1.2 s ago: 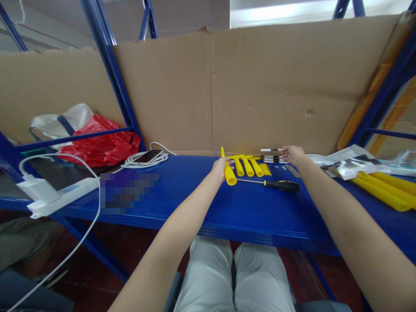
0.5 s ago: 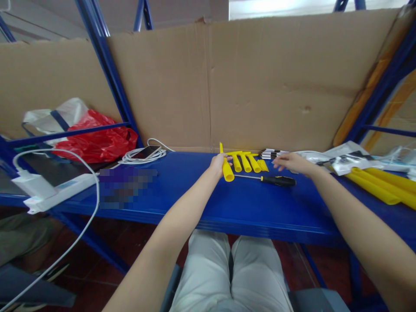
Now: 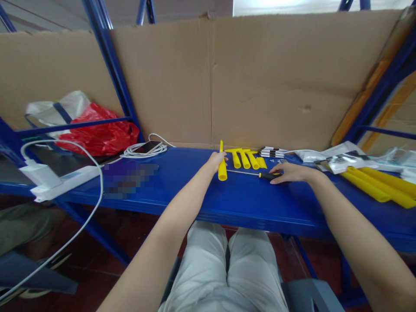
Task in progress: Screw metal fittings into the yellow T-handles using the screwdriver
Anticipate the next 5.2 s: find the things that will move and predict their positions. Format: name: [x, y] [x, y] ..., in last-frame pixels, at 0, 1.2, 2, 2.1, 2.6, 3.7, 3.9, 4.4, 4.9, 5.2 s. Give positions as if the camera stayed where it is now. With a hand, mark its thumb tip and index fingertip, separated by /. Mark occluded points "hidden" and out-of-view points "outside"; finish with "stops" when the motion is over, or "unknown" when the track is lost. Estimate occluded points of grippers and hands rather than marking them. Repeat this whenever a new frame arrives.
black and yellow screwdriver: [264, 175] [278, 156] [278, 156] [278, 156] [279, 156] [278, 155] [278, 156] [280, 158] stops
right hand: [270, 181]/[266, 175] [285, 159]/[279, 154] [286, 158]/[280, 154] [286, 158]/[280, 154] [287, 159]/[282, 155] [287, 158]/[283, 154] [287, 158]/[283, 154] [286, 159]/[288, 154] [285, 160]/[286, 156] [286, 162]/[285, 159]

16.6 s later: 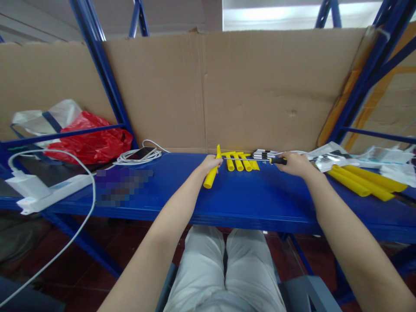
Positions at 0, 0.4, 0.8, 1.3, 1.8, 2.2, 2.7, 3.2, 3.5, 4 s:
black and yellow screwdriver: [272, 160] [273, 159] [273, 160] [273, 161] [273, 161] [273, 161] [273, 161] [273, 162] [269, 166] [255, 174]
right hand: [277, 163]/[277, 160] [278, 161]/[279, 157] [277, 162]/[279, 159] [277, 164]/[278, 160] [277, 163]/[278, 160] [278, 163]/[278, 158] [277, 163]/[278, 160] [278, 163]/[279, 159] [276, 167]/[274, 164] [261, 177]/[259, 176]

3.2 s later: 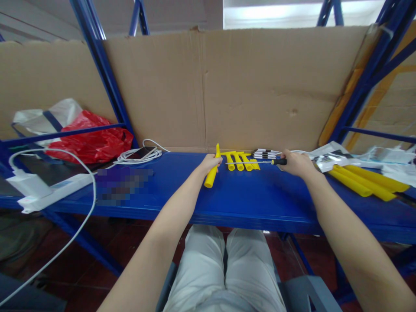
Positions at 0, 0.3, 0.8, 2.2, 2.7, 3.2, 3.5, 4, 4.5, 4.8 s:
yellow T-handle: [213, 170] [214, 170] [217, 171] [231, 177] stops
black and yellow screwdriver: [274, 161] [269, 166] [256, 174] [251, 173] stops
left hand: [220, 164]/[222, 162] [222, 161]/[223, 159] [226, 163]/[228, 160] [243, 173]/[245, 170] [242, 172]/[243, 170] [239, 170]/[241, 167] stops
right hand: [279, 162]/[280, 158] [276, 166]/[274, 163] [262, 177]/[260, 176] [250, 165]/[249, 167] [252, 166]/[250, 167] [273, 158]/[273, 160] [276, 160]/[275, 163] [280, 159]/[277, 161] [276, 163]/[276, 166] [275, 165]/[274, 167]

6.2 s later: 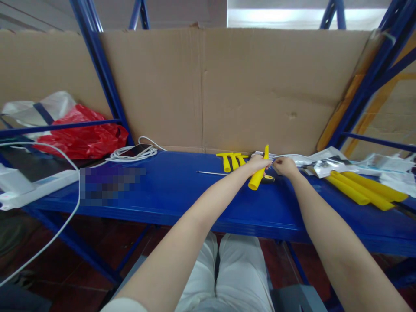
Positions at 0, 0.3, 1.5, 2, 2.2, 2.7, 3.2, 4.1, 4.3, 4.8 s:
yellow T-handle: [260, 172] [258, 171] [205, 168] [206, 169] [207, 169] [207, 170] stops
left hand: [269, 167]/[270, 165] [266, 165]/[269, 162] [210, 157]/[212, 153] [213, 158]/[214, 153] [213, 159]/[214, 154] [214, 161]/[213, 154] [213, 160]/[212, 154] [214, 162]/[214, 155] stops
right hand: [274, 163]/[271, 165] [273, 164]/[270, 166] [264, 166]/[260, 167] [261, 163]/[257, 162] [259, 162]/[257, 163] [264, 161]/[261, 163] [267, 163]/[263, 165] stops

